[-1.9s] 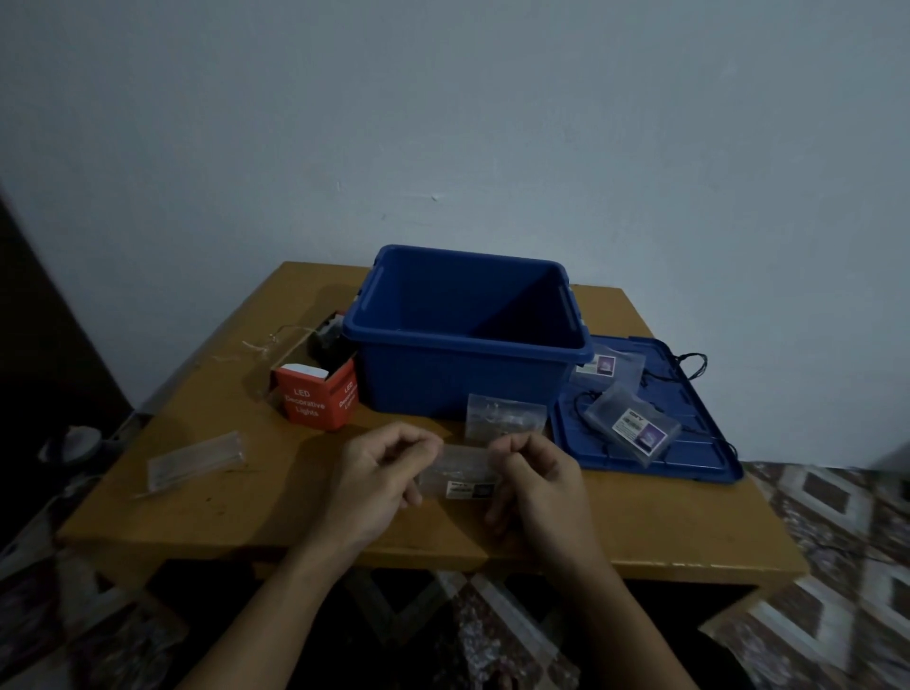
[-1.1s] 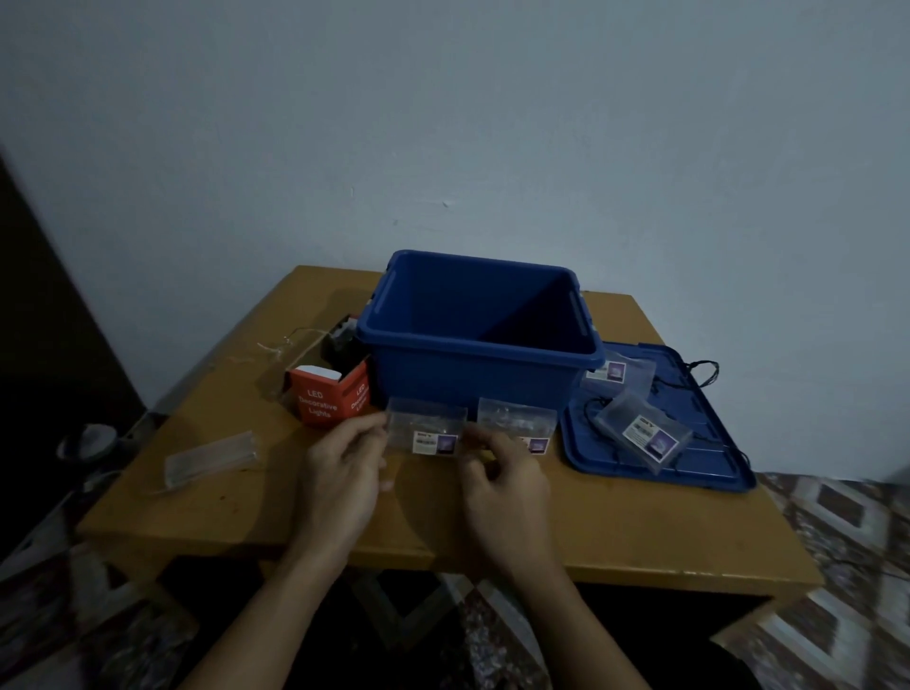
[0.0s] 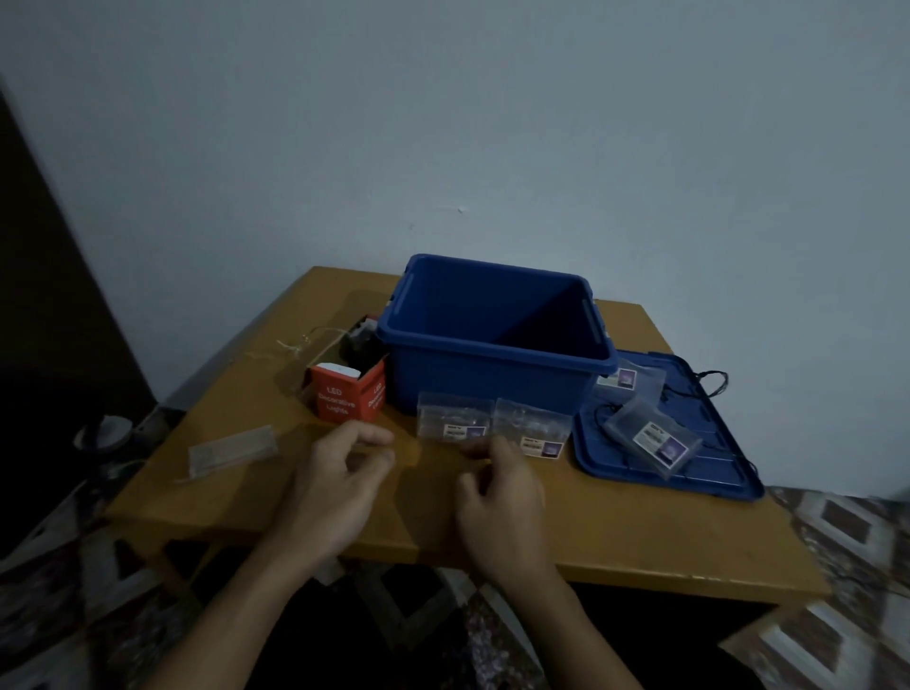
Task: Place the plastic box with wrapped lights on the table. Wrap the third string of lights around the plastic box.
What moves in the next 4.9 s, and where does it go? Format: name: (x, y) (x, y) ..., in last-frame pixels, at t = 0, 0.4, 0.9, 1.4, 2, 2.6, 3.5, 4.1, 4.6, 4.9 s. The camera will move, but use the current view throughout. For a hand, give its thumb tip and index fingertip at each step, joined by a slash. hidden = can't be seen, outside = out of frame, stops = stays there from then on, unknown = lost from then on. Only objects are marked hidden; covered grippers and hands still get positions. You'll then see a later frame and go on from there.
string lights with clear battery case: (232, 451) (232, 451) (199, 479) (246, 501) (524, 503) (875, 637) outside outside outside outside
left hand: (389, 446)/(399, 437) (182, 417)/(204, 410) (159, 503)/(172, 499) (184, 495)/(179, 514) (460, 488)/(472, 507) outside/(877, 518) outside outside outside/(843, 596) outside/(888, 649)
right hand: (461, 473)/(456, 452) (280, 480)/(277, 453) (188, 502)/(209, 449) (236, 519)/(243, 481) (484, 517)/(489, 485) outside outside outside outside outside

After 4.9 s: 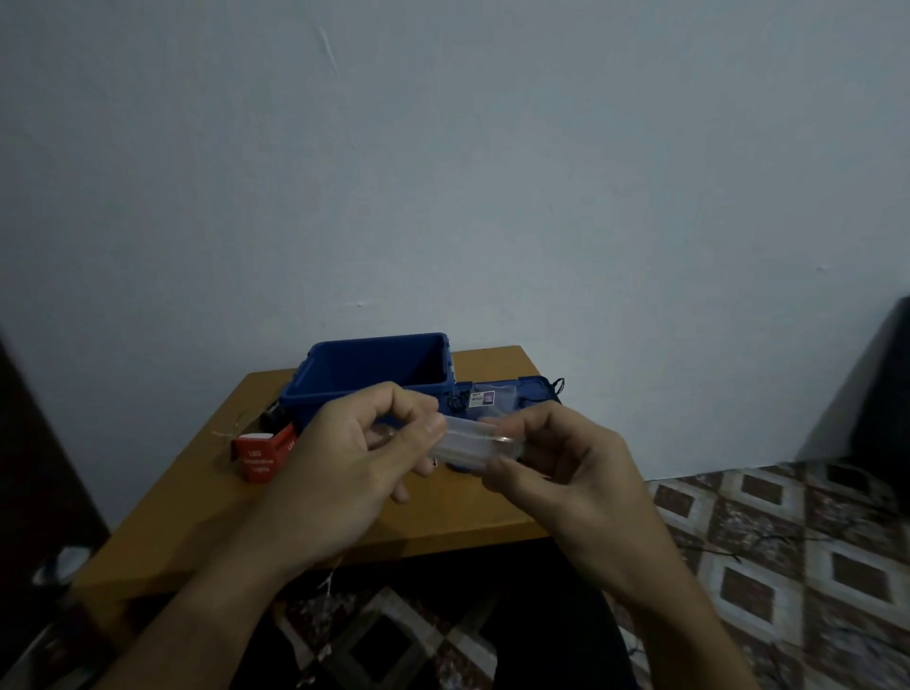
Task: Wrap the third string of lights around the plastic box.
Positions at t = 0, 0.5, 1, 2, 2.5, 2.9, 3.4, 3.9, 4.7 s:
string lights with clear battery case: (472, 444) (473, 437) (481, 433) (434, 515) (466, 428) (470, 422) (476, 425) (474, 423) (461, 477)
left hand: (440, 419)/(435, 444) (445, 443)/(435, 464) (449, 472)/(445, 491) (463, 437)/(437, 475) (471, 465)/(483, 482) (470, 461)/(489, 443) (477, 463)/(498, 442) (471, 461)/(492, 431) (449, 430)/(443, 466)
right hand: (483, 467)/(488, 442) (502, 459)/(504, 444) (506, 456)/(512, 437) (461, 512)/(464, 492) (492, 445)/(497, 434) (504, 440)/(498, 438) (508, 438)/(491, 412) (503, 435)/(495, 416) (503, 479)/(482, 465)

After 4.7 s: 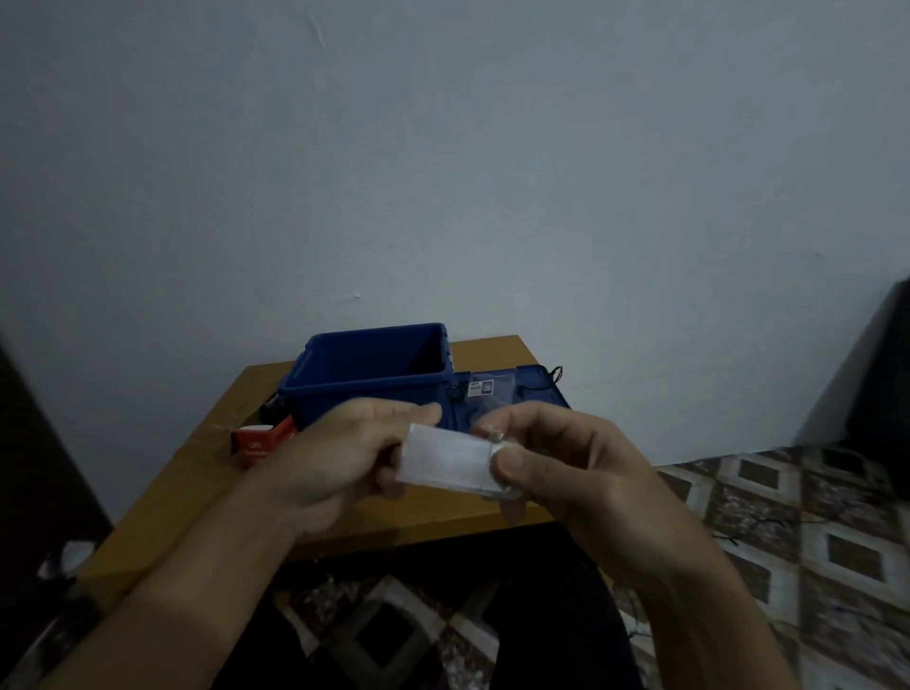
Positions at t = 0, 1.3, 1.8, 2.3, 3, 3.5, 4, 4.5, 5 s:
string lights with clear battery case: (459, 461) (476, 406) (475, 412) (474, 411) (472, 437) (457, 484) (492, 409) (489, 396) (480, 410)
left hand: (447, 416)/(442, 451) (470, 431)/(491, 414) (473, 446)/(496, 422) (469, 450)/(490, 417) (468, 463)/(476, 486) (463, 406)/(450, 447) (469, 427)/(499, 441) (474, 402)/(495, 415) (470, 433)/(494, 428)
right hand: (501, 462)/(480, 448) (509, 418)/(493, 389) (508, 428)/(494, 408) (507, 423)/(495, 404) (516, 449)/(490, 433) (483, 469)/(475, 466) (516, 416)/(511, 401) (522, 404)/(514, 386) (509, 425)/(491, 392)

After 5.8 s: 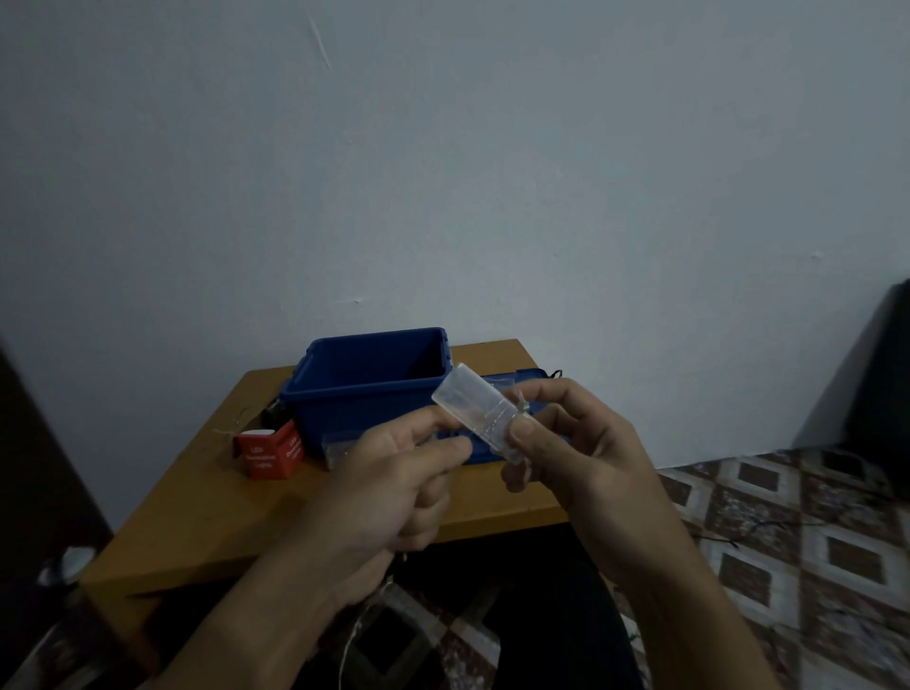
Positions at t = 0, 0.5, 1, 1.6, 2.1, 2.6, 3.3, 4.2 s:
string lights with clear battery case: (482, 411) (494, 405) (466, 481) (486, 424) (478, 413) (480, 420) (478, 414) (472, 466)
left hand: (472, 443)/(497, 418) (471, 462)/(468, 494) (458, 415)/(445, 446) (481, 422)/(486, 456) (464, 423)/(473, 439) (464, 434)/(479, 418) (466, 440)/(485, 414) (454, 495)/(467, 506)
right hand: (510, 421)/(504, 405) (530, 426)/(509, 401) (506, 478)/(483, 461) (496, 435)/(489, 420) (506, 424)/(497, 402) (506, 431)/(489, 399) (511, 428)/(496, 403) (515, 476)/(484, 452)

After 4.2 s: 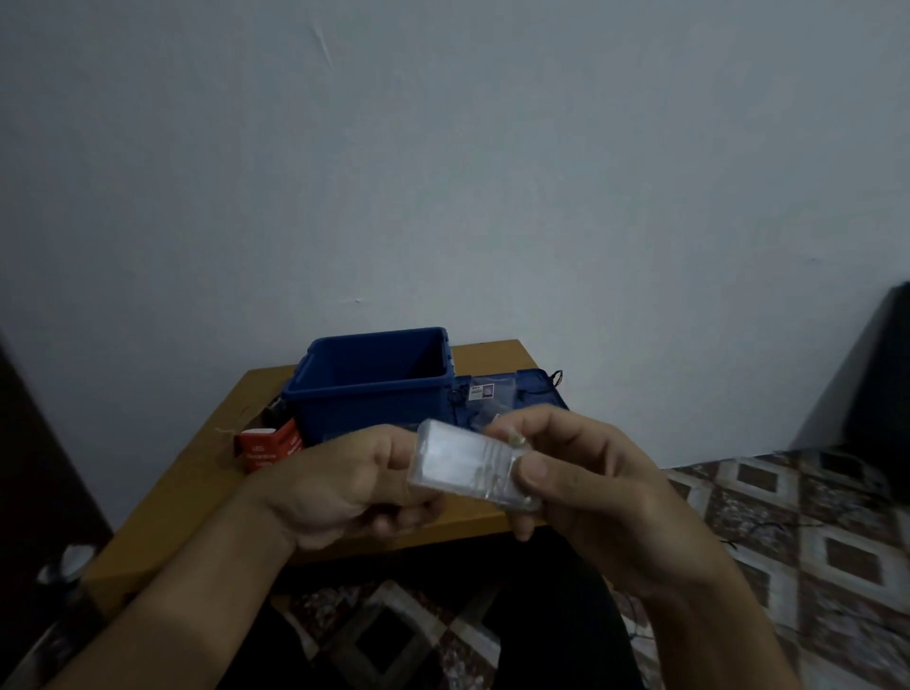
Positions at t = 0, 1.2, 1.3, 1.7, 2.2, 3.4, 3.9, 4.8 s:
string lights with clear battery case: (475, 465) (501, 414) (502, 410) (501, 409) (502, 422) (494, 429) (484, 428) (465, 475)
left hand: (457, 493)/(469, 505) (466, 409)/(487, 370) (477, 412)/(470, 346) (478, 424)/(473, 393) (472, 439)/(464, 389) (472, 429)/(471, 390) (477, 418)/(461, 395) (464, 450)/(451, 440)
right hand: (518, 474)/(488, 451) (519, 422)/(509, 399) (523, 417)/(512, 393) (524, 417)/(514, 385) (525, 431)/(505, 400) (518, 449)/(464, 419) (503, 445)/(452, 425) (474, 447)/(468, 466)

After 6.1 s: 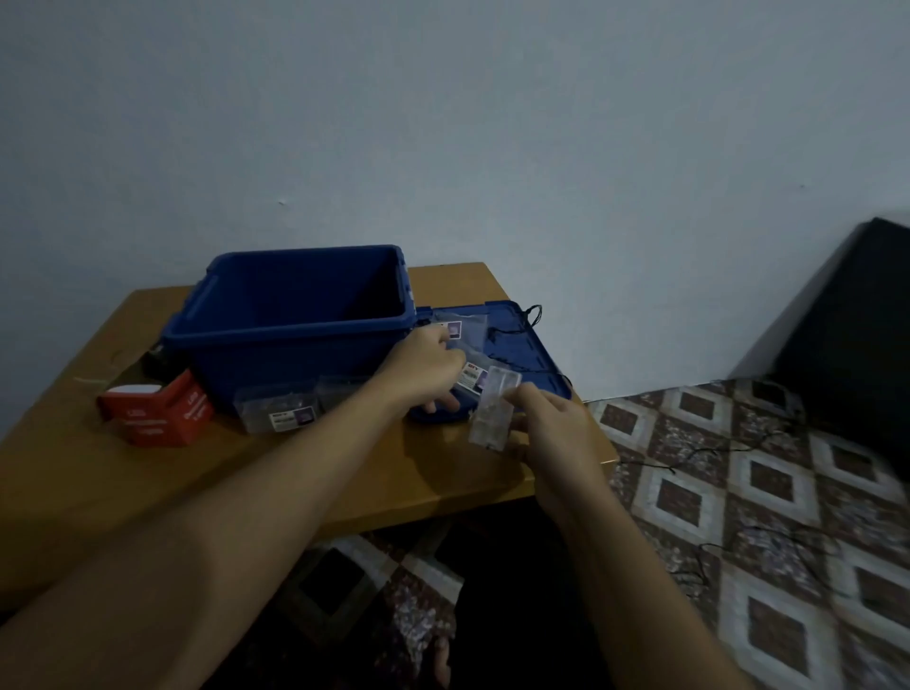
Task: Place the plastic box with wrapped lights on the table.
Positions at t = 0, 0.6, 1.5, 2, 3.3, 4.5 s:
string lights with clear battery case: (495, 408) (507, 393) (402, 399) (361, 402) (337, 425) (349, 444)
clear labelled plastic box: (476, 374) (469, 373) (358, 439) (351, 438) (344, 445) (345, 444)
left hand: (455, 349)/(445, 321) (447, 360)/(438, 328) (323, 445)/(331, 411) (325, 450)/(331, 409) (318, 451)/(318, 401) (316, 443)/(307, 415)
right hand: (508, 393)/(497, 410) (521, 380)/(506, 392) (412, 387)/(403, 394) (372, 393)/(366, 389) (345, 418)/(332, 401) (391, 415)/(381, 424)

